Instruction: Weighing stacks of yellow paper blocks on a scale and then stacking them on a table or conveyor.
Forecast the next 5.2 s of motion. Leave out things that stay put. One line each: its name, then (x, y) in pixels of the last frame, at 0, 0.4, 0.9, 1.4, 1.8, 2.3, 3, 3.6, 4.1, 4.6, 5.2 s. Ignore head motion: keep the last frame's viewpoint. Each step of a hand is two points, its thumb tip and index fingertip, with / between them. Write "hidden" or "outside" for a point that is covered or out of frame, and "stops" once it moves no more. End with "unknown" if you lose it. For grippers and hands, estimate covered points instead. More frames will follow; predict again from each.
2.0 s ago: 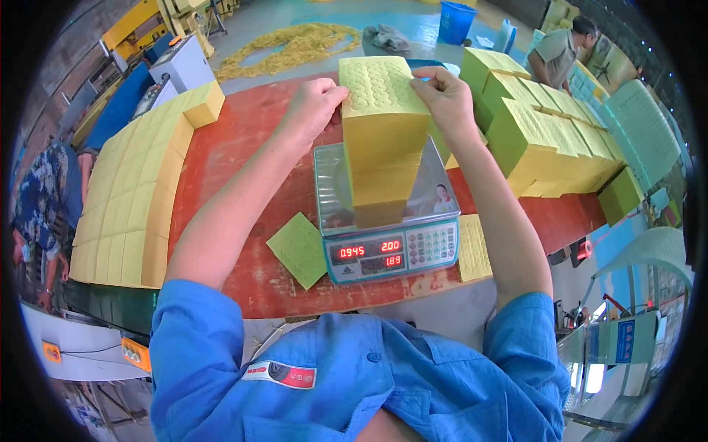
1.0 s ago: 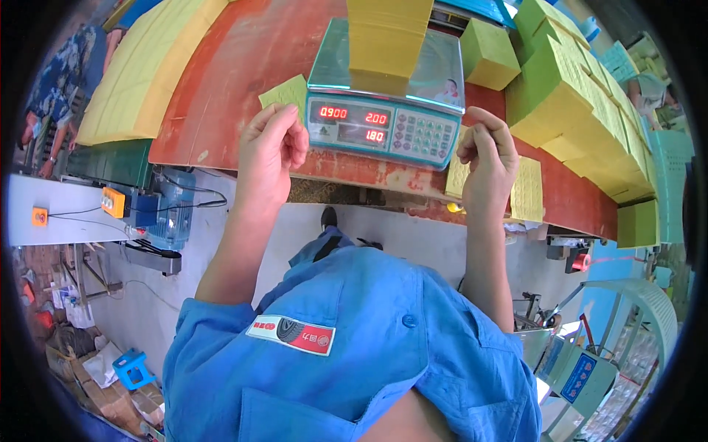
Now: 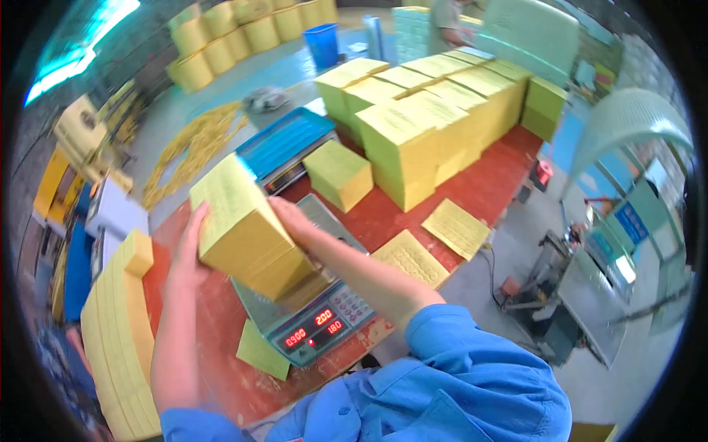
tall yellow paper stack: (252, 234) (274, 252) (285, 258) (461, 206) (512, 153) (525, 148) (534, 124) (541, 117) stops
left hand: (207, 202)/(227, 201) (226, 233)/(252, 231) (231, 242)/(259, 234) (453, 184)/(457, 189) (512, 135)/(502, 140) (538, 152)/(544, 127) (532, 132)/(550, 111) (531, 122)/(546, 101) (518, 214)/(525, 193) (381, 409)/(378, 407) outside
right hand: (274, 196)/(267, 200) (323, 231)/(317, 222) (336, 279)/(320, 286) (493, 224)/(476, 227) (530, 177)/(519, 179) (537, 191)/(525, 188) (538, 165)/(534, 161) (535, 160)/(535, 160) (508, 229)/(503, 223) (398, 359)/(385, 360) (283, 436)/(277, 440)

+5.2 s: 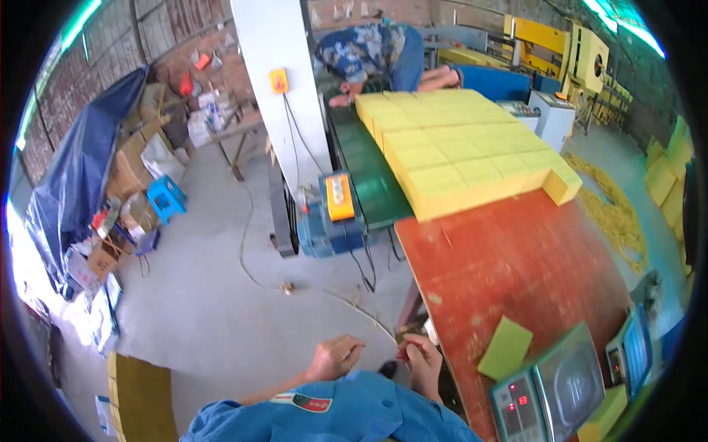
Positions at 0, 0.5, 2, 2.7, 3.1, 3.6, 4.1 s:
yellow paper block: (562, 183) (562, 183) (552, 225) (472, 302) (450, 305) (496, 325) (593, 383)
left hand: (360, 347)/(364, 345) (442, 250)/(446, 249) (561, 217)/(566, 207) (476, 298)/(500, 282) (444, 303)/(467, 288) (479, 297)/(487, 301) (584, 359)/(587, 361)
right hand: (412, 346)/(408, 338) (469, 265)/(474, 254) (476, 281)/(489, 271) (424, 337)/(419, 328) (429, 333)/(426, 320) (491, 370)/(497, 360) (606, 381)/(620, 370)

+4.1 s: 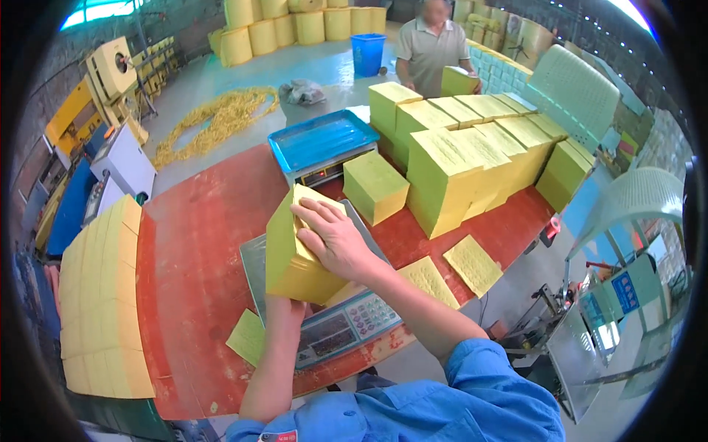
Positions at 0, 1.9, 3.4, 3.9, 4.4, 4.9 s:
yellow paper block: (304, 249) (285, 267) stops
yellow paper block: (135, 379) (138, 378) (204, 389) (212, 395) (214, 407) (218, 410)
left hand: (272, 261)/(283, 247) (129, 370)/(116, 369) (198, 380)/(203, 364) (191, 430)/(178, 422) (200, 429)/(208, 413) (208, 428)/(218, 414)
right hand: (302, 236)/(298, 208) (110, 365)/(106, 363) (186, 374)/(178, 354) (212, 396)/(215, 373) (218, 411)/(222, 385) (241, 398)/(243, 390)

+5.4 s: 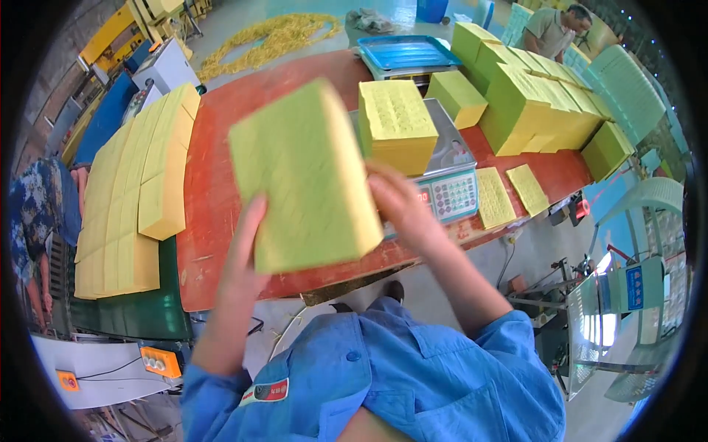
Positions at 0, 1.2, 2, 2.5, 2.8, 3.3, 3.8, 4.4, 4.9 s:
yellow paper block: (396, 126) (396, 126) (394, 142) (396, 137) stops
yellow paper block: (304, 177) (387, 91) (381, 84) (390, 78) (399, 85) stops
left hand: (262, 212)/(280, 183) (338, 77)/(351, 89) (351, 104)/(356, 99) (349, 113)/(362, 107) (401, 248)/(411, 235) (341, 294)/(352, 289) (328, 287)/(340, 283) (458, 246)/(460, 245) (490, 223)/(489, 217)
right hand: (367, 185)/(358, 171) (433, 97)/(417, 97) (427, 96)/(403, 97) (451, 119)/(423, 113) (467, 235)/(450, 217) (469, 288)/(462, 277) (452, 273)/(443, 265) (486, 271)/(479, 265) (527, 252)/(521, 246)

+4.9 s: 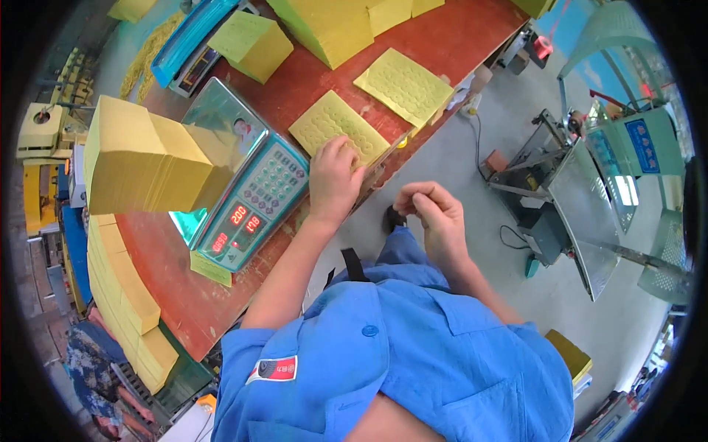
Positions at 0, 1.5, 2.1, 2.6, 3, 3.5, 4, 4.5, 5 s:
yellow paper block: (177, 168) (177, 168) (177, 168) (177, 168) (177, 168) (177, 168) (177, 168) (185, 180) (197, 176)
yellow paper block: (124, 155) (124, 155) (124, 155) (124, 155) (124, 155) (124, 155) (124, 155) (132, 150) (143, 147)
thin bunch of yellow paper sheets: (337, 130) (88, 141) (100, 136) (89, 157) (89, 157) (89, 157) (89, 157) (100, 144) (111, 135)
left hand: (360, 168)/(352, 163) (75, 163)/(82, 172) (94, 153)/(102, 162) (104, 224)/(119, 235) (168, 313)/(184, 322) (167, 307)/(183, 313) (82, 228)/(105, 201) (80, 168)/(102, 131) (86, 165)/(106, 144)
right hand: (416, 198)/(403, 193) (93, 116)/(94, 91) (114, 106)/(117, 90) (130, 109)/(132, 111) (228, 160)/(221, 164) (259, 147)/(249, 152) (170, 91)/(164, 102) (109, 87)/(114, 90) (167, 103)/(167, 119)

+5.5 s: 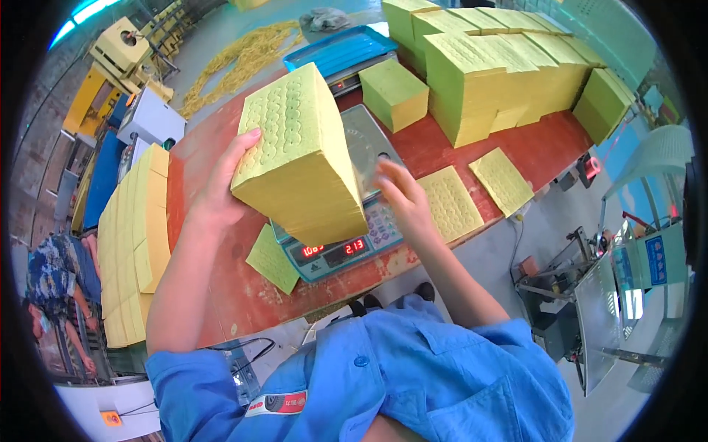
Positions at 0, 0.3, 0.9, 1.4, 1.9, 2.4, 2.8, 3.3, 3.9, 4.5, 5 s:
yellow paper block: (321, 210) (332, 203) (501, 178) (575, 162) (593, 158) (593, 138) (597, 132) (601, 103) hidden hidden hidden
yellow paper block: (290, 152) (316, 140) (484, 145) (573, 127) (592, 128) (595, 107) (602, 105) (610, 87) hidden hidden hidden
thin bunch of yellow paper sheets: (277, 124) (296, 118) (481, 131) (573, 115) (589, 123) (593, 100) (600, 97) hidden hidden hidden hidden
yellow paper block: (152, 265) (152, 265) (152, 265) (152, 265) (152, 265) (152, 265) (152, 265) (152, 265) (152, 265) (152, 265) (167, 261)
left hand: (256, 131)/(280, 128) (270, 125)/(293, 122) (475, 134)/(477, 139) (575, 116)/(567, 115) (597, 157)/(610, 133) (587, 126)/(611, 111) (592, 118)/(615, 105) (585, 149)/(594, 119) (319, 332)/(305, 326) (155, 296)/(140, 294) (153, 257)/(149, 260)
right hand: (383, 180)/(380, 165) (384, 212)/(365, 209) (512, 210)/(491, 195) (581, 174)/(569, 170) (579, 190)/(567, 184) (578, 166)/(573, 168) (582, 158)/(580, 166) (586, 146)/(581, 146) (335, 301)/(332, 310) (173, 286)/(173, 291) (170, 249)/(173, 241)

